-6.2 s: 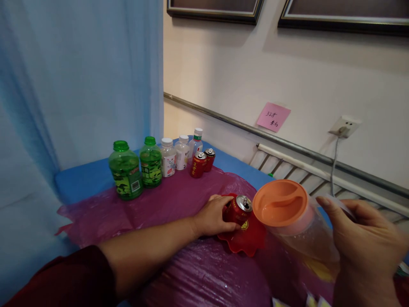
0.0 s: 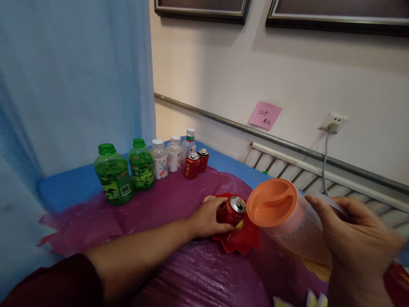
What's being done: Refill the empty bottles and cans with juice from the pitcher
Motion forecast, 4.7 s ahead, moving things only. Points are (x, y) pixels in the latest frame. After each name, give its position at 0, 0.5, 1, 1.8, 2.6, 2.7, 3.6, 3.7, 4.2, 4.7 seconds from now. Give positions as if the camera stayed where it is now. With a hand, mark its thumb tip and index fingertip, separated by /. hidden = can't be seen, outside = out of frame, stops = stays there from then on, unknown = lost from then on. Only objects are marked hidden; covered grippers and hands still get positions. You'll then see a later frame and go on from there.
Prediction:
clear pitcher with orange lid: (289, 225) (289, 225) (288, 225) (288, 225) (286, 223) (284, 221) (301, 217) (303, 216) (301, 214) (305, 218)
left hand: (234, 232)/(234, 202) (234, 232)/(234, 202) (234, 232)/(234, 203) (234, 232)/(234, 203) (234, 231)/(235, 202) (234, 231)/(234, 201) (231, 221)/(230, 196) stops

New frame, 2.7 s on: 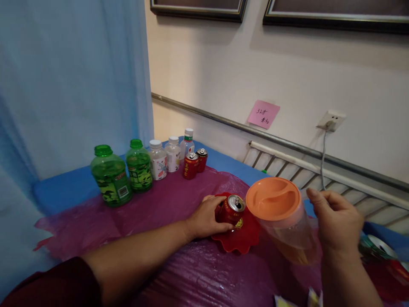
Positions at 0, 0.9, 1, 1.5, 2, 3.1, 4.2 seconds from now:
clear pitcher with orange lid: (283, 220) (297, 216) (299, 215) (298, 213) (301, 216) stops
red drink can: (231, 211) (237, 208) (238, 207) (239, 206) (234, 211) (243, 224) (246, 229)
left hand: (233, 231)/(233, 201) (231, 221)/(229, 196) (231, 220)/(229, 196) (231, 218)/(229, 194) (230, 220)/(230, 196) (234, 234)/(237, 206) (233, 234)/(241, 208)

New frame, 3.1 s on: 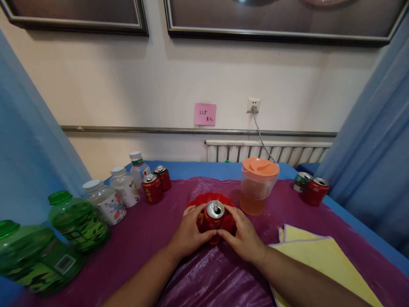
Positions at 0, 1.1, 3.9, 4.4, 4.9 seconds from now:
red drink can: (213, 219) (218, 221) (335, 210) stops
red drink can: (153, 188) (153, 188) (153, 188) (148, 197) (198, 183)
right hand: (219, 230)/(220, 206) (217, 230)/(220, 206) (157, 204)/(162, 190) (141, 197)/(147, 185) (196, 191)/(200, 174)

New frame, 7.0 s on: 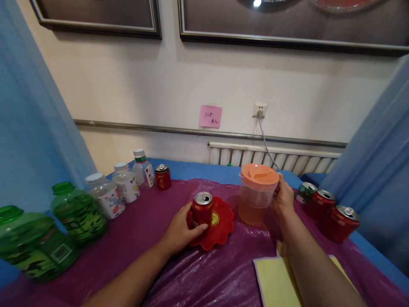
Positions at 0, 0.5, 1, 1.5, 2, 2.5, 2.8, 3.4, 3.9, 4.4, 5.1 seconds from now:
clear pitcher with orange lid: (256, 194) (253, 187) (245, 182) (249, 196) (246, 200) (244, 203) stops
red drink can: (202, 211) (202, 211) (201, 210) (203, 213) (206, 216) stops
left hand: (208, 224)/(203, 205) (207, 225)/(202, 204) (205, 225)/(199, 202) (208, 232)/(203, 209) (209, 238)/(204, 213) (210, 238)/(204, 217) stops
right hand: (280, 174)/(278, 186) (281, 163)/(281, 178) (270, 154)/(272, 168) (263, 163)/(268, 172) (256, 166)/(265, 175) (254, 170)/(262, 178) stops

